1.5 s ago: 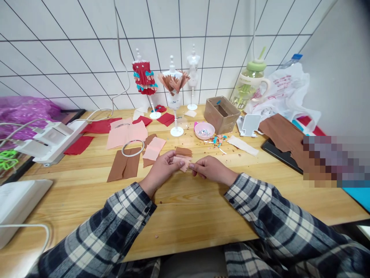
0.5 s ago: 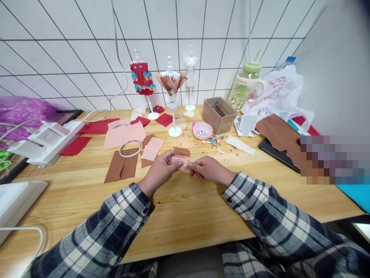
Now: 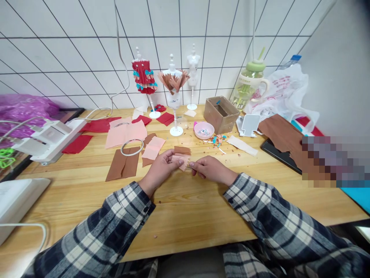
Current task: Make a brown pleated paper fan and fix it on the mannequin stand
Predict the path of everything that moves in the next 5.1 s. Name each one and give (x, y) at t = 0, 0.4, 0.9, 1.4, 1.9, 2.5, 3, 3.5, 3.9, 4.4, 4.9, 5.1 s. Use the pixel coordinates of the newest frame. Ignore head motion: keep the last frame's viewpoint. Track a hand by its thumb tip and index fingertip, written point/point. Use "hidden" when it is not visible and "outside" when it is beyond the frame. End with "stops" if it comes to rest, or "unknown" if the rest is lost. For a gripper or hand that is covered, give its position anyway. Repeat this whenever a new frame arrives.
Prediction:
small pink paper piece: (183, 163) (180, 159) (183, 157) (183, 162) (184, 167) (181, 165) (181, 165) (182, 172) (181, 170) (186, 172) (184, 163) (182, 160)
small brown paper piece: (183, 151) (183, 151) (183, 151) (183, 151) (183, 151) (183, 151) (183, 151) (183, 151) (183, 151) (183, 151) (186, 160) (189, 166)
black thread snips: (190, 164) (190, 157) (197, 155) (202, 153) (204, 154) (191, 158) (196, 219) (214, 150) (193, 159) (207, 151) (214, 152) (219, 152)
right hand: (188, 163)/(193, 177) (190, 158)/(192, 170) (187, 165)/(189, 166) (195, 159)/(193, 159) (191, 159)/(195, 160) (195, 153)/(195, 164) (189, 205)/(203, 223) (212, 138)/(207, 153) (195, 161)/(190, 156) (209, 153)/(207, 151) (198, 159)/(195, 145) (188, 170)/(187, 162)

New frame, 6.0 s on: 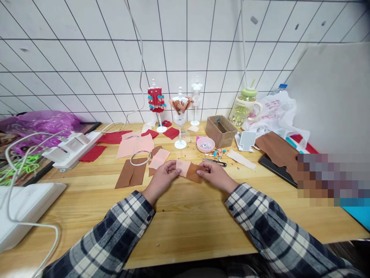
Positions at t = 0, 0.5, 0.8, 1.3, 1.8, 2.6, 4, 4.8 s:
small pink paper piece: (183, 168) (184, 166) (207, 162) (200, 181) (194, 179) (198, 193) (188, 169) hidden
small brown paper piece: (194, 172) (196, 170) (214, 165) (193, 168) (197, 164) (197, 184) (193, 181) (196, 180)
thin white tape roll: (140, 158) (140, 158) (140, 158) (140, 158) (140, 158) (140, 158) (143, 156) (191, 160)
left hand: (184, 170)/(182, 165) (180, 167)/(176, 154) (183, 169)/(183, 162) (184, 169)/(186, 168) (183, 170)/(185, 169) (190, 191)/(189, 184) (141, 160)/(142, 159) (192, 173)/(194, 170)
right hand: (196, 173)/(197, 173) (198, 168)/(196, 159) (212, 161)/(209, 152) (200, 169)/(196, 164) (199, 171)/(194, 167) (200, 177)/(195, 177) (196, 182)/(191, 173) (196, 170)/(196, 154)

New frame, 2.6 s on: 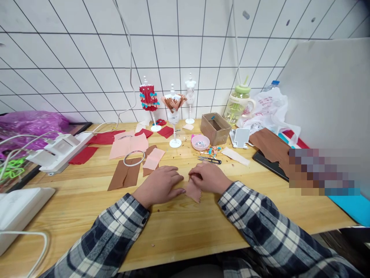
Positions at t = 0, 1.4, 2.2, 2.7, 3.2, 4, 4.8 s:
small pink paper piece: (194, 192) (183, 168) hidden hidden (186, 167) stops
small brown paper piece: (193, 183) (188, 180) (183, 155) stops
thin white tape roll: (134, 158) (136, 157) (184, 159) (183, 160) (179, 164) (162, 153) (153, 158)
left hand: (185, 191)/(183, 184) (134, 161)/(136, 160) (186, 172)/(188, 170) (185, 173)/(191, 169) (185, 172)/(187, 169) (163, 155)/(165, 158) (187, 171)/(186, 172)
right hand: (195, 176)/(190, 176) (191, 181)/(186, 173) (189, 170)/(190, 153) (192, 167)/(194, 160) (195, 164)/(197, 156) (194, 166)/(194, 169) (194, 165)/(194, 167)

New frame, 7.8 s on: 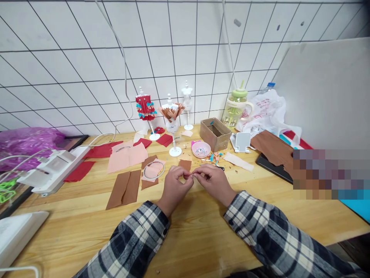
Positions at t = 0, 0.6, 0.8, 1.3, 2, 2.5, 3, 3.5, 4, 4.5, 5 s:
short white tape strip: (193, 174) (193, 174) (194, 175) (201, 169) (194, 172) (193, 175) (196, 177) (195, 176) (194, 173) (199, 173) hidden
left hand: (191, 175)/(189, 180) (192, 175)/(190, 180) (192, 176)/(191, 180) (198, 181)/(198, 184) (195, 175)/(195, 175) (194, 176)/(196, 178) (195, 179)/(198, 181) (196, 179)/(198, 182) (194, 178)/(199, 178) (193, 178)/(198, 178) (195, 183)/(201, 184)
right hand: (195, 174)/(192, 174) (195, 174)/(194, 175) (195, 173)/(194, 175) (203, 166)/(203, 169) (197, 173)/(194, 174) (196, 176)/(194, 176) (198, 178)/(197, 178) (198, 178)/(197, 178) (197, 177)/(196, 177) (201, 170)/(200, 172) (215, 163)/(208, 160)

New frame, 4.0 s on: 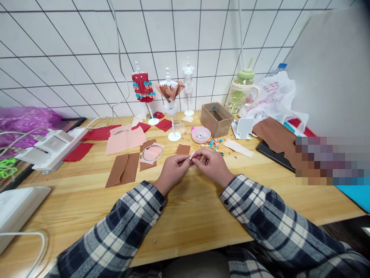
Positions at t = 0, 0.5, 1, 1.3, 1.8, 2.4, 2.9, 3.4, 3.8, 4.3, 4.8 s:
left hand: (191, 160)/(196, 161) (190, 161)/(195, 162) (192, 164)/(198, 166) (184, 159)/(187, 164) (187, 161)/(190, 167) (179, 165)/(184, 164) (177, 157)/(181, 156) (184, 157)/(186, 158) (186, 161)/(189, 162) (189, 169)/(194, 168) (196, 180)/(200, 181)
right hand: (194, 160)/(193, 160) (198, 154)/(198, 156) (213, 148)/(206, 145) (200, 150)/(197, 151) (191, 162)/(191, 164) (200, 157)/(202, 164) (199, 159)/(195, 159) (189, 164)/(184, 154) (190, 161)/(187, 158) (206, 160)/(203, 152) (209, 162)/(208, 163)

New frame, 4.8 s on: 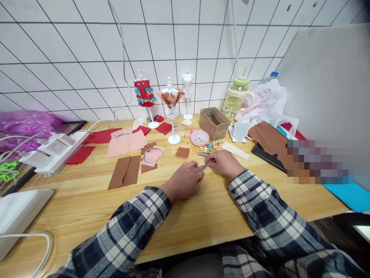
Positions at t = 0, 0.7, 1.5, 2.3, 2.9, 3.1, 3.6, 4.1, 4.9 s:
small brown paper piece: (183, 152) (183, 152) (183, 152) (183, 154) (184, 170) (184, 171) (187, 165) (187, 167) (189, 168)
left hand: (196, 181)/(199, 182) (201, 179)/(202, 175) (183, 155)/(180, 159) (169, 149)/(170, 150) (185, 163)/(184, 161) (183, 161)/(181, 159) (186, 168)/(185, 167) (186, 176)/(183, 175) (188, 173)/(187, 175)
right hand: (208, 163)/(207, 165) (209, 163)/(207, 166) (208, 149)/(206, 148) (189, 150)/(187, 150) (190, 172)/(189, 173) (191, 172)/(186, 171) (190, 169)/(188, 169) (191, 172)/(190, 174) (191, 172)/(192, 173)

